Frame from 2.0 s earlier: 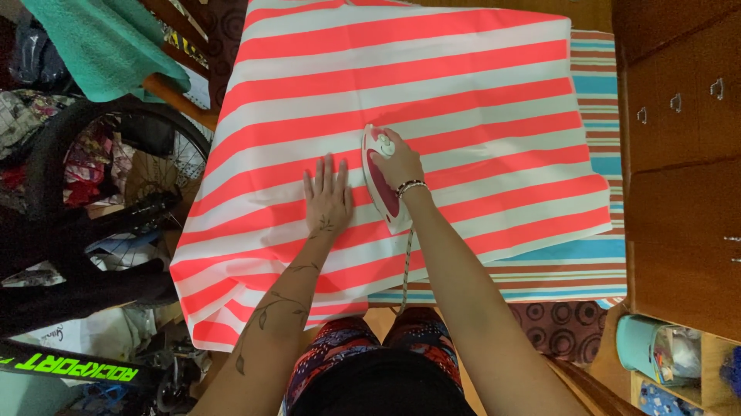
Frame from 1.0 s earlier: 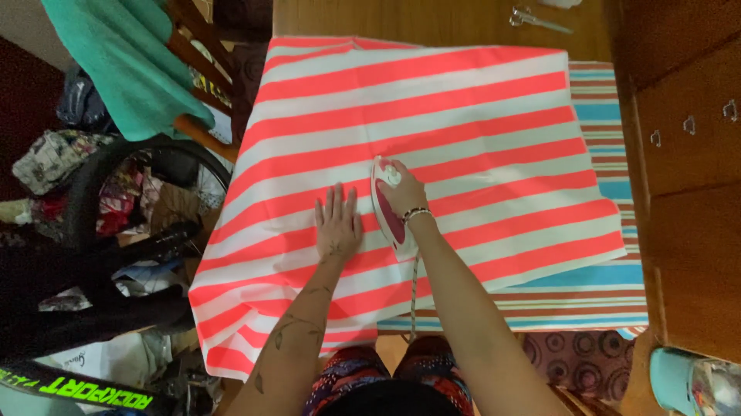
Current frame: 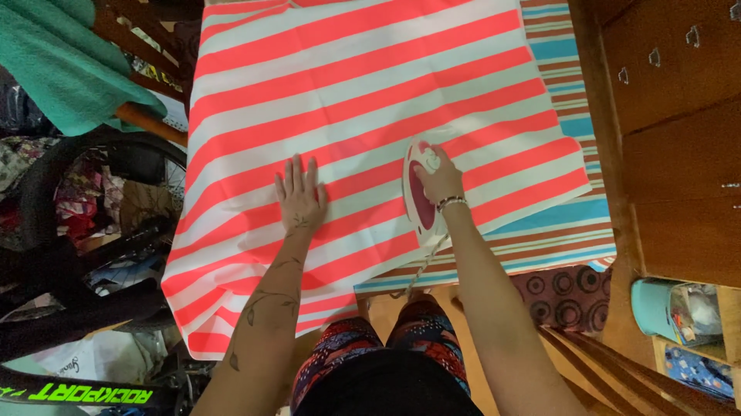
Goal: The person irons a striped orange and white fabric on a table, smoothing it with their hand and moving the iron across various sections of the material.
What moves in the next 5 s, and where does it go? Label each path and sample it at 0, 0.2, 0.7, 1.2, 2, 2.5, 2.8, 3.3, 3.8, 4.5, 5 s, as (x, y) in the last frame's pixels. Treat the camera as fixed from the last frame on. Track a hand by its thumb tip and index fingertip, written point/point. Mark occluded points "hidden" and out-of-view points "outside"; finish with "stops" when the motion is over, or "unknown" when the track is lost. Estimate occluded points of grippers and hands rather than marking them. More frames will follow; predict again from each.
white and pink clothes iron: (425, 194) (431, 199) (437, 199) (477, 182) (461, 134) (471, 124) (482, 128) (565, 122) (566, 143) (454, 200) (417, 217)
left hand: (323, 185)/(314, 158) (324, 185)/(314, 158) (324, 184)/(315, 157) (325, 183)/(315, 157) (403, 212)/(387, 182) (403, 210)/(387, 181) (402, 211)/(387, 182) (405, 208)/(389, 180) (396, 219)/(382, 194) (360, 272)/(350, 264) (371, 269)/(367, 255)
right hand: (413, 167)/(434, 146) (418, 176)/(434, 154) (419, 178)/(436, 153) (469, 156)/(491, 139) (447, 114)/(463, 95) (455, 110)/(466, 88) (462, 115)/(471, 92) (553, 102)/(572, 83) (555, 124)/(571, 107) (437, 187)/(440, 166) (399, 204)/(402, 182)

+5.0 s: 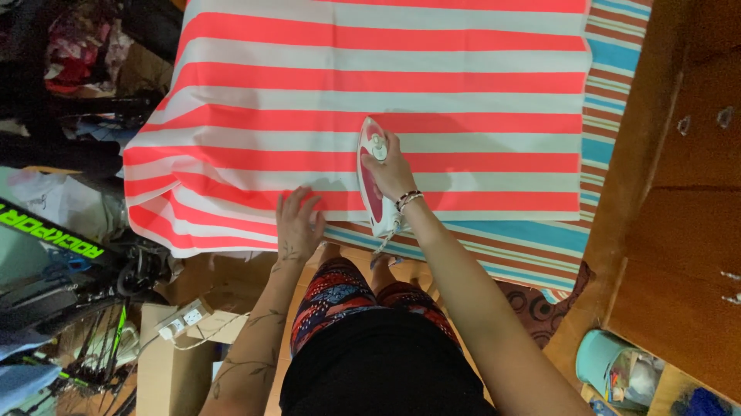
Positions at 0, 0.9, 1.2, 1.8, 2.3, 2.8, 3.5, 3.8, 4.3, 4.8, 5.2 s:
white and pink clothes iron: (379, 177) (405, 150) (418, 156) (435, 141) (410, 194) (555, 245) (525, 224) (538, 229) (534, 228) (584, 270) (575, 276)
orange and white striped fabric: (370, 98) (370, 98) (370, 98) (370, 98) (370, 98) (370, 74) (352, 75) (352, 84) (348, 90) (350, 85) (351, 82)
left hand: (320, 212)/(321, 197) (338, 223)/(339, 194) (338, 223)/(339, 194) (336, 222)/(339, 194) (346, 221)/(351, 189) (369, 163)/(361, 159) (260, 91)/(275, 100) (265, 131)/(280, 132) (317, 171)/(321, 152) (328, 181)/(337, 165) (334, 177)/(341, 166)
right hand: (366, 157)/(381, 138) (396, 119)/(415, 108) (409, 127)/(428, 115) (426, 113)/(447, 99) (388, 175)/(404, 151) (563, 223)/(591, 217) (543, 200)/(582, 192) (484, 164)/(511, 151) (558, 214)/(555, 235) (560, 289)/(582, 287) (542, 266)/(572, 279)

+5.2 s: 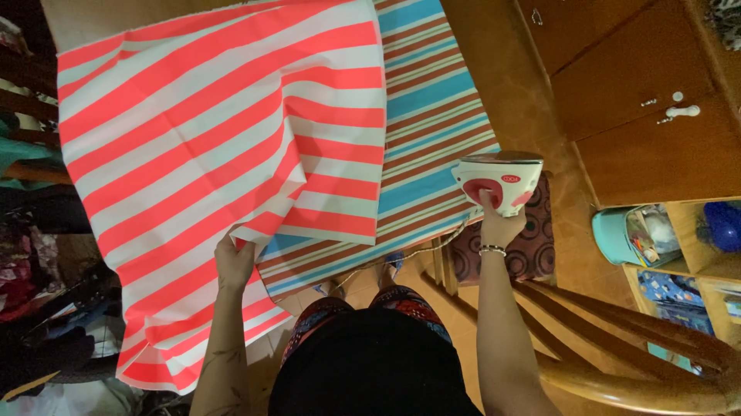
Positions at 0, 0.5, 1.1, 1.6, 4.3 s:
orange and white striped fabric: (220, 156) (217, 156) (205, 183) (211, 204) (281, 165)
left hand: (257, 235)/(258, 223) (258, 232)/(262, 225) (224, 282)/(231, 283) (250, 327)/(258, 313) (337, 269)/(338, 255)
right hand: (477, 194)/(506, 188) (482, 197)/(505, 194) (364, 152)/(397, 151) (363, 152)/(411, 154) unknown

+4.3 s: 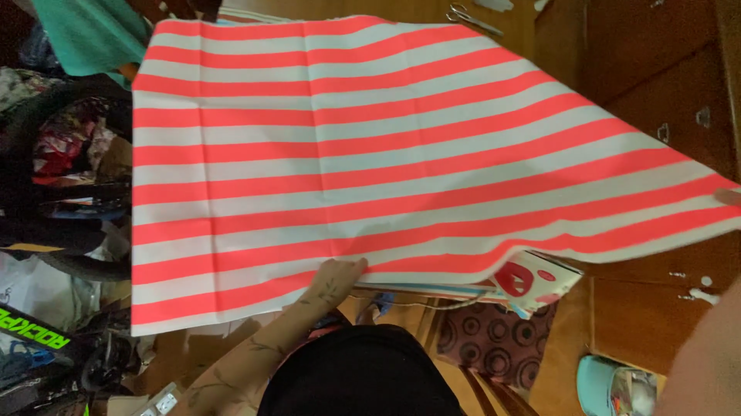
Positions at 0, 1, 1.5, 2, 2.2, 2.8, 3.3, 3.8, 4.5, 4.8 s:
white and pink clothes iron: (533, 281) (533, 281) (533, 281) (533, 281) (533, 281) (521, 275) (559, 315) (445, 279) (467, 266) (510, 236)
orange and white striped fabric: (365, 168) (368, 163) (401, 126) (414, 158) (396, 156) (369, 144) (345, 173) (347, 191) (343, 185) (349, 170)
left hand: (352, 280)/(359, 268) (240, 290)/(243, 292) (214, 120)/(218, 104) (253, 223)/(257, 205) (265, 211)/(270, 197) (281, 196)/(283, 181) (273, 272)/(275, 252) (270, 305)/(253, 311) (394, 318)/(396, 309) (393, 310)/(399, 300)

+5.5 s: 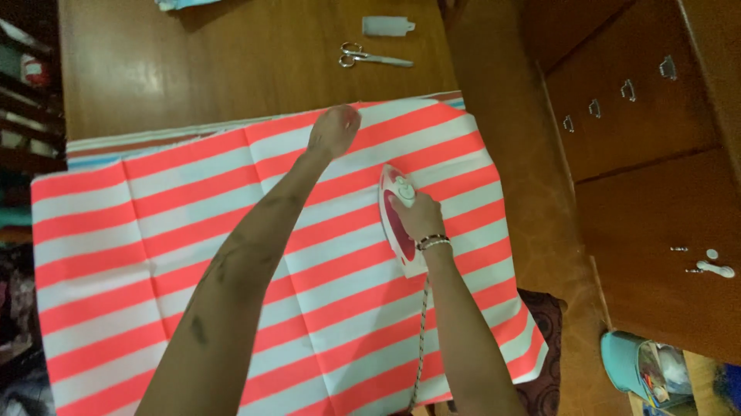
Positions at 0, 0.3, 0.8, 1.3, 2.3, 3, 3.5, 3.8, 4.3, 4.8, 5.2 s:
white and pink clothes iron: (401, 220) (393, 208) (386, 217) (390, 222) (390, 222) (396, 222) (450, 189) (456, 176) (462, 169) (465, 165) (407, 258)
orange and white striped fabric: (289, 272) (290, 257) (311, 251) (342, 249) (355, 245) (288, 249) stops
left hand: (359, 120)/(358, 121) (428, 85)/(401, 109) (465, 104)/(448, 102) (473, 118)/(438, 125) (451, 106)/(426, 82) (335, 220)/(334, 213) (348, 242)/(342, 214) stops
right hand: (391, 200)/(407, 203) (377, 177)/(394, 182) (379, 190)/(393, 193) (540, 333)/(553, 353) (541, 382)/(536, 383) (390, 214)/(416, 187) (448, 167)/(473, 153) (452, 151)/(477, 139) (459, 144)/(484, 132) (458, 141)/(481, 130) (401, 251)/(414, 229)

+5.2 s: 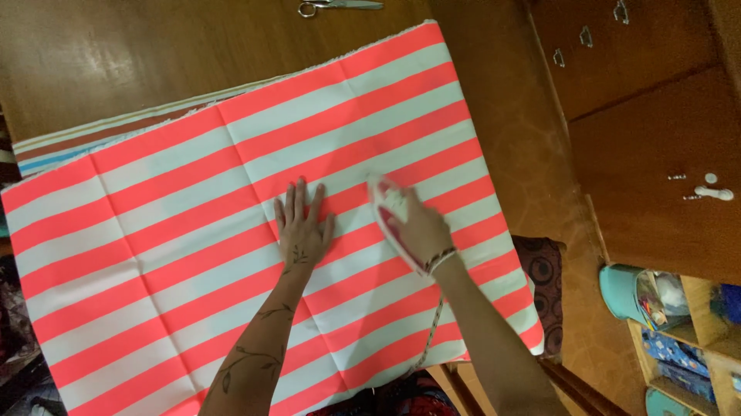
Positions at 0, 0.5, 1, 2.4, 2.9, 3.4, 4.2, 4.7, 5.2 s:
white and pink clothes iron: (399, 222) (380, 182) (364, 111) (356, 118) (314, 141) (427, 124) (448, 127) (449, 119) (449, 115)
left hand: (333, 213)/(322, 184) (330, 212)/(318, 184) (326, 211)/(314, 184) (323, 210)/(304, 183) (316, 208)/(293, 186) stops
right hand: (389, 218)/(401, 193) (368, 172)/(381, 150) (346, 92)/(363, 70) (339, 90)/(354, 73) (292, 127)/(302, 93) (421, 102)/(443, 81) (448, 106)/(465, 88) (449, 98)/(475, 77) (450, 93)/(472, 78)

